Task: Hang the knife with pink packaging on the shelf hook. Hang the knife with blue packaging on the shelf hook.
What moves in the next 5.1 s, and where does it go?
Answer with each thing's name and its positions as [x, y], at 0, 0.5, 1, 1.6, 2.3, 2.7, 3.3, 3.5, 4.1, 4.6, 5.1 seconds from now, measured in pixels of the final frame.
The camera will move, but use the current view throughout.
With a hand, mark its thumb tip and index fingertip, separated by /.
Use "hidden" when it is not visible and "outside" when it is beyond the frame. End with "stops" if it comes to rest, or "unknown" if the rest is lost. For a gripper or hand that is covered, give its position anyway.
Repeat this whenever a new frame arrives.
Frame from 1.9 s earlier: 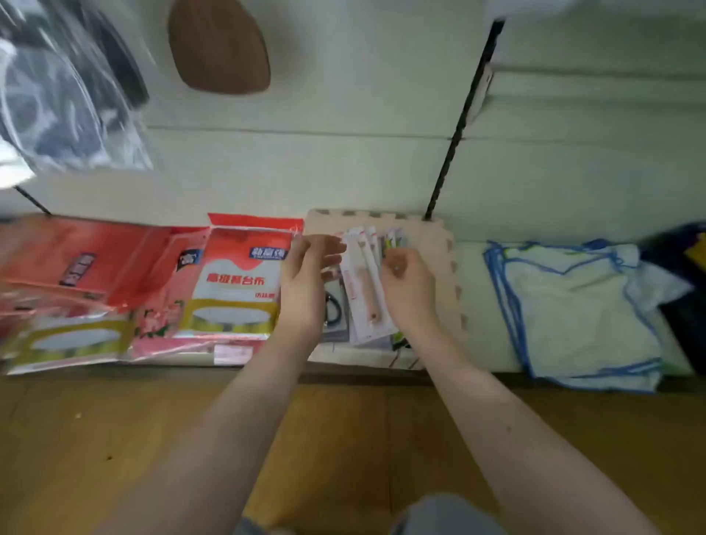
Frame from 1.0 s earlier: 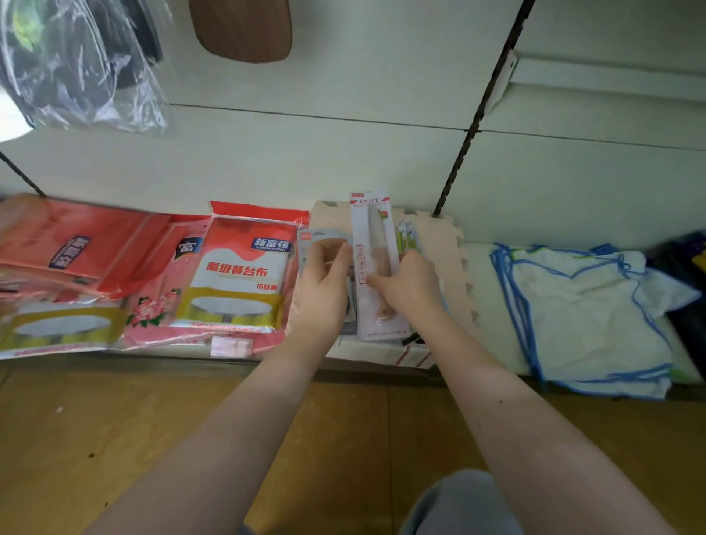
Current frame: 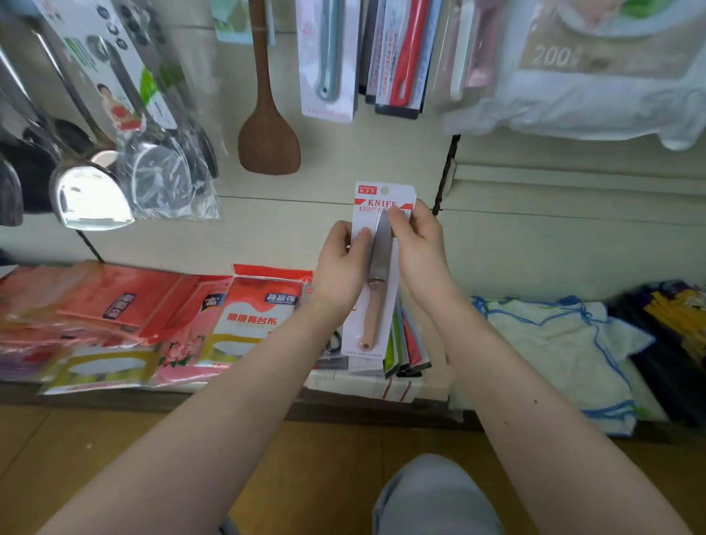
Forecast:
pink-handled knife in card pack: [377, 272] [346, 163] outside outside outside outside outside stops
left hand: [369, 227]/[366, 244] [324, 47]/[338, 60] outside unknown
right hand: [389, 211]/[379, 212] [365, 59]/[354, 45] outside outside outside outside outside [364, 75]/[359, 53] [366, 296]/[362, 294] [359, 329]/[365, 328] [361, 317]/[370, 319]

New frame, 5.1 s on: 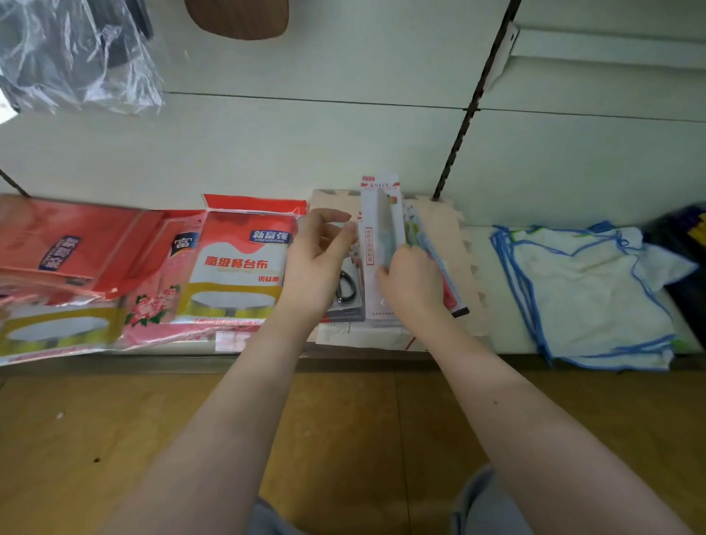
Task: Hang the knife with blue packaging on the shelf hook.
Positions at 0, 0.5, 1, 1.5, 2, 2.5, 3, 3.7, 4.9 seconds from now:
blue-handled knife in card pack: [383, 248] [361, 222] [386, 226] [387, 185] [397, 67] outside outside outside outside
left hand: [352, 220]/[351, 214] [341, 235]/[342, 225] [361, 240]/[363, 236] [376, 58]/[380, 53] outside unknown
right hand: [381, 258]/[392, 261] [356, 259]/[372, 250] [409, 162]/[403, 174] [426, 75]/[430, 94] outside unknown

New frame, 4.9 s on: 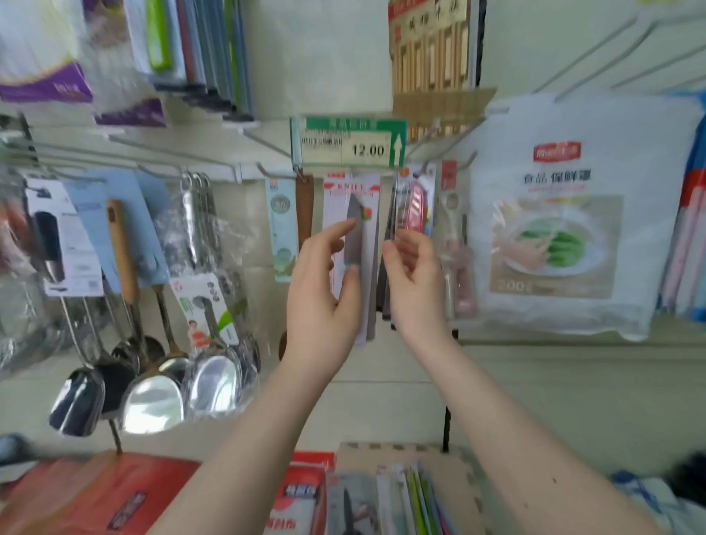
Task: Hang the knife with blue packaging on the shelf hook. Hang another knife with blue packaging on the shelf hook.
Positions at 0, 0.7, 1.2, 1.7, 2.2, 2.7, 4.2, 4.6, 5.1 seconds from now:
blue-handled knife in card pack: [393, 504] [393, 504] [393, 504] [377, 514] [376, 506] [355, 502] [365, 385] [355, 299] [361, 271]
green 12.00 price tag holder: [349, 142] [349, 142] [349, 142] [349, 142] [349, 142] [349, 142] [349, 142] [349, 142] [349, 120]
left hand: [351, 264]/[355, 219] [364, 430]/[368, 399] [372, 499]/[377, 496] [375, 500]/[369, 471] [374, 493]/[370, 470] [372, 485]/[361, 465] [337, 288]/[338, 274] [316, 198]/[334, 172] [304, 162]/[325, 135]
right hand: [388, 240]/[395, 228] [392, 399]/[392, 393] [399, 524]/[399, 515] outside/[394, 530] [395, 509]/[400, 499] [375, 511]/[387, 505] [377, 306]/[371, 314] [371, 219]/[364, 223] [369, 183]/[363, 197]

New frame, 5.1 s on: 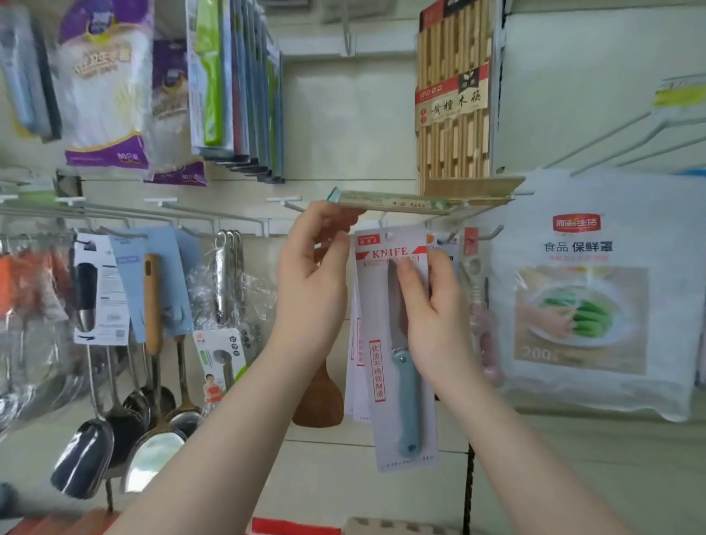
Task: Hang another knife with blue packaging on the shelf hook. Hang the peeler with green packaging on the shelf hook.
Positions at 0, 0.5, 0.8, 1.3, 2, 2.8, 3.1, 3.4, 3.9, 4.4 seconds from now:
blue-handled knife in card pack: [398, 349] [398, 353] [387, 341] [387, 337] [375, 323] stops
green 12.00 price tag holder: [388, 202] [388, 200] [388, 215] [386, 222] stops
left hand: [344, 236]/[367, 216] [348, 236]/[365, 218] [355, 246]/[373, 222] [363, 275]/[377, 257] [409, 360]/[418, 347] [369, 531]/[373, 522] outside outside outside outside
right hand: [403, 255]/[396, 268] [401, 254]/[400, 267] [398, 257]/[397, 261] [406, 268]/[410, 265] [425, 354]/[424, 331] [432, 515]/[427, 502] outside outside outside outside

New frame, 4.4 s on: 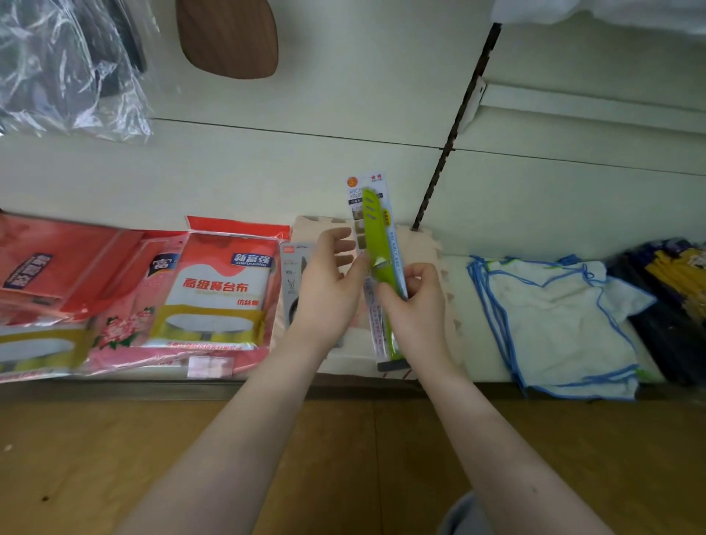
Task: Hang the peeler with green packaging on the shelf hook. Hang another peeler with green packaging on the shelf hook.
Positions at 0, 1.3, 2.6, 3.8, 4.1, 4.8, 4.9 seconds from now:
green fruit knife (peeler) in card pack: [379, 268] [488, 88] outside outside stops
green fruit knife (peeler) in card pack: [414, 298] [414, 298] [414, 298] [414, 298] [414, 298] [391, 293] [387, 292]
left hand: [365, 247]/[355, 225] outside unknown
right hand: [376, 277]/[395, 271] outside unknown

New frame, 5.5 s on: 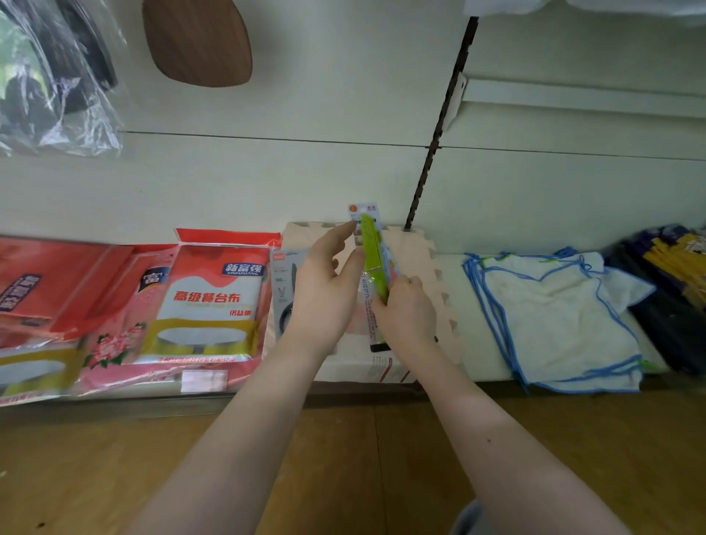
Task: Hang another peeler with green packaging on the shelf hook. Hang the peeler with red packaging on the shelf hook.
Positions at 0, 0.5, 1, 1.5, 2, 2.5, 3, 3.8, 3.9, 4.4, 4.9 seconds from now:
green fruit knife (peeler) in card pack: [374, 274] [361, 248] [363, 258] [403, 176] outside outside outside outside outside outside hidden
left hand: [359, 242]/[360, 213] [358, 242]/[346, 217] [368, 236]/[367, 222] [412, 103]/[407, 84] unknown
right hand: [374, 288]/[393, 279] [361, 292]/[378, 285] [393, 230]/[401, 215] [415, 74]/[443, 32] unknown

